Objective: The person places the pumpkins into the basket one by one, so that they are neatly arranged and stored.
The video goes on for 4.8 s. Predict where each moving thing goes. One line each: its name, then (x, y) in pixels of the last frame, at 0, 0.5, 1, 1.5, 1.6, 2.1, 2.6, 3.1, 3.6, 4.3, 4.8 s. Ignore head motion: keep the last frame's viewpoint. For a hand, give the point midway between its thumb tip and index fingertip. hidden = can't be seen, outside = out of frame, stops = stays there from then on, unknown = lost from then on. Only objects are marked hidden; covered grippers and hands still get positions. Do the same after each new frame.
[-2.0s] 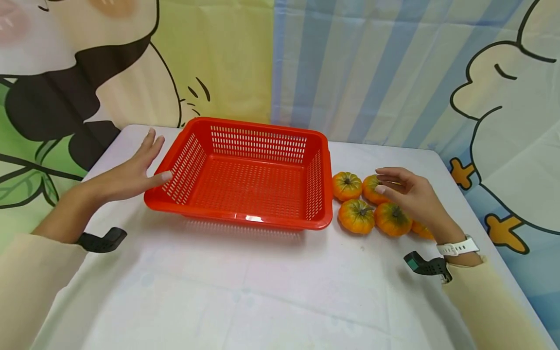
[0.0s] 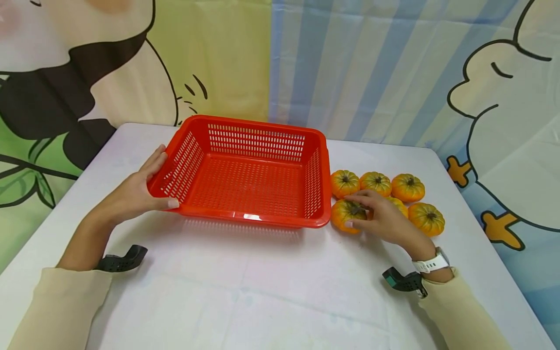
small orange pumpkin: (348, 216) (348, 216) (352, 205) (355, 191) (354, 189) (348, 177) (334, 160) (317, 147) (301, 136) (274, 123) (259, 115)
right hand: (344, 213) (346, 215) (352, 203) (355, 186) (356, 184) (350, 173) (336, 156) (319, 143) (301, 130) (272, 115) (257, 109)

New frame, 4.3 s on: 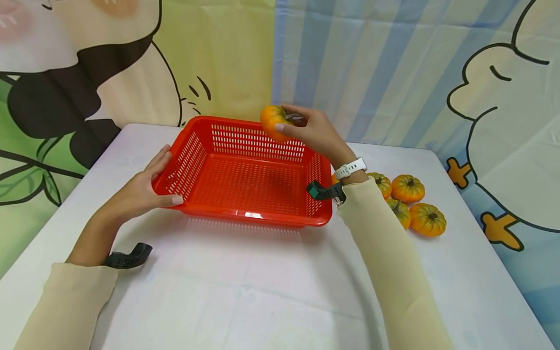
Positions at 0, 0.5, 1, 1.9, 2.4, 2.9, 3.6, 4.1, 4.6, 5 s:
small orange pumpkin: (277, 123) (262, 116) (249, 126) (239, 148) (239, 164) (240, 165) (233, 163) (226, 162) stops
right hand: (274, 116) (260, 109) (246, 120) (234, 144) (235, 159) (237, 157) (241, 158) (238, 159) (244, 145) (250, 135)

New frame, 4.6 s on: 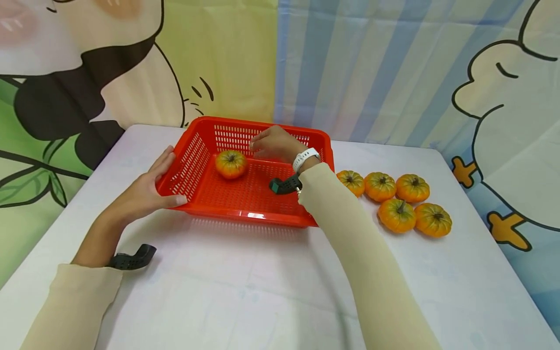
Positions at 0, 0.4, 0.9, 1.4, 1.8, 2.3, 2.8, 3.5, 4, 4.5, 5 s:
right hand: (246, 146) (252, 135) (271, 125) (294, 119) (312, 124) (341, 139) (358, 153) (354, 163) (348, 171) (342, 178) (338, 182)

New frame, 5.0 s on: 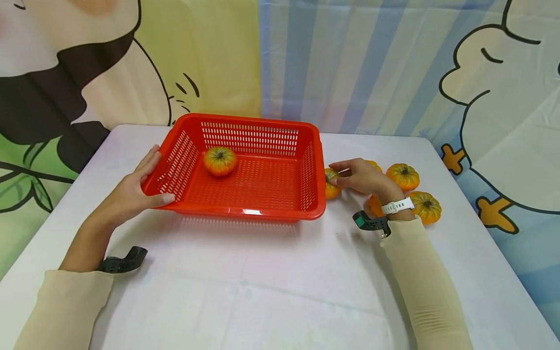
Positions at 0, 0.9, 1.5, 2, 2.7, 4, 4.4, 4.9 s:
small orange pumpkin: (331, 184) (333, 180) (332, 181) (334, 173) (337, 163) (333, 141) (316, 134) (304, 132)
right hand: (328, 175) (332, 171) (332, 172) (336, 164) (344, 156) (342, 131) (326, 123) (312, 121)

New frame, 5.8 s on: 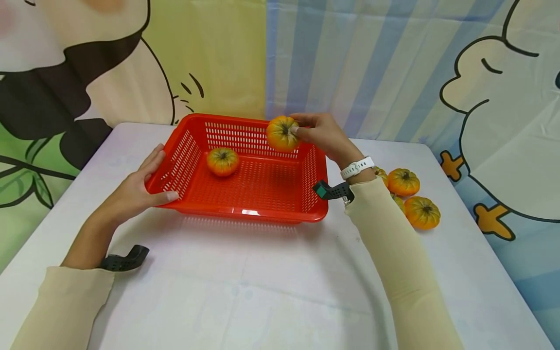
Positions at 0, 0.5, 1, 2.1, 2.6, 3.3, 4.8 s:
small orange pumpkin: (283, 133) (273, 140) (264, 148) (268, 165) (260, 163) (246, 166) (248, 165)
right hand: (287, 123) (276, 130) (267, 138) (269, 156) (268, 158) (254, 156) (273, 135)

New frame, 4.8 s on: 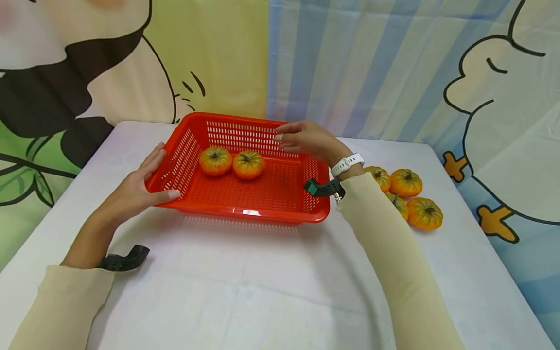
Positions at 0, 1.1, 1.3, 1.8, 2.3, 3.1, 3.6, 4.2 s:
right hand: (275, 135) (300, 137) (304, 138) (319, 142) (338, 148) (374, 165) (388, 182) (401, 184)

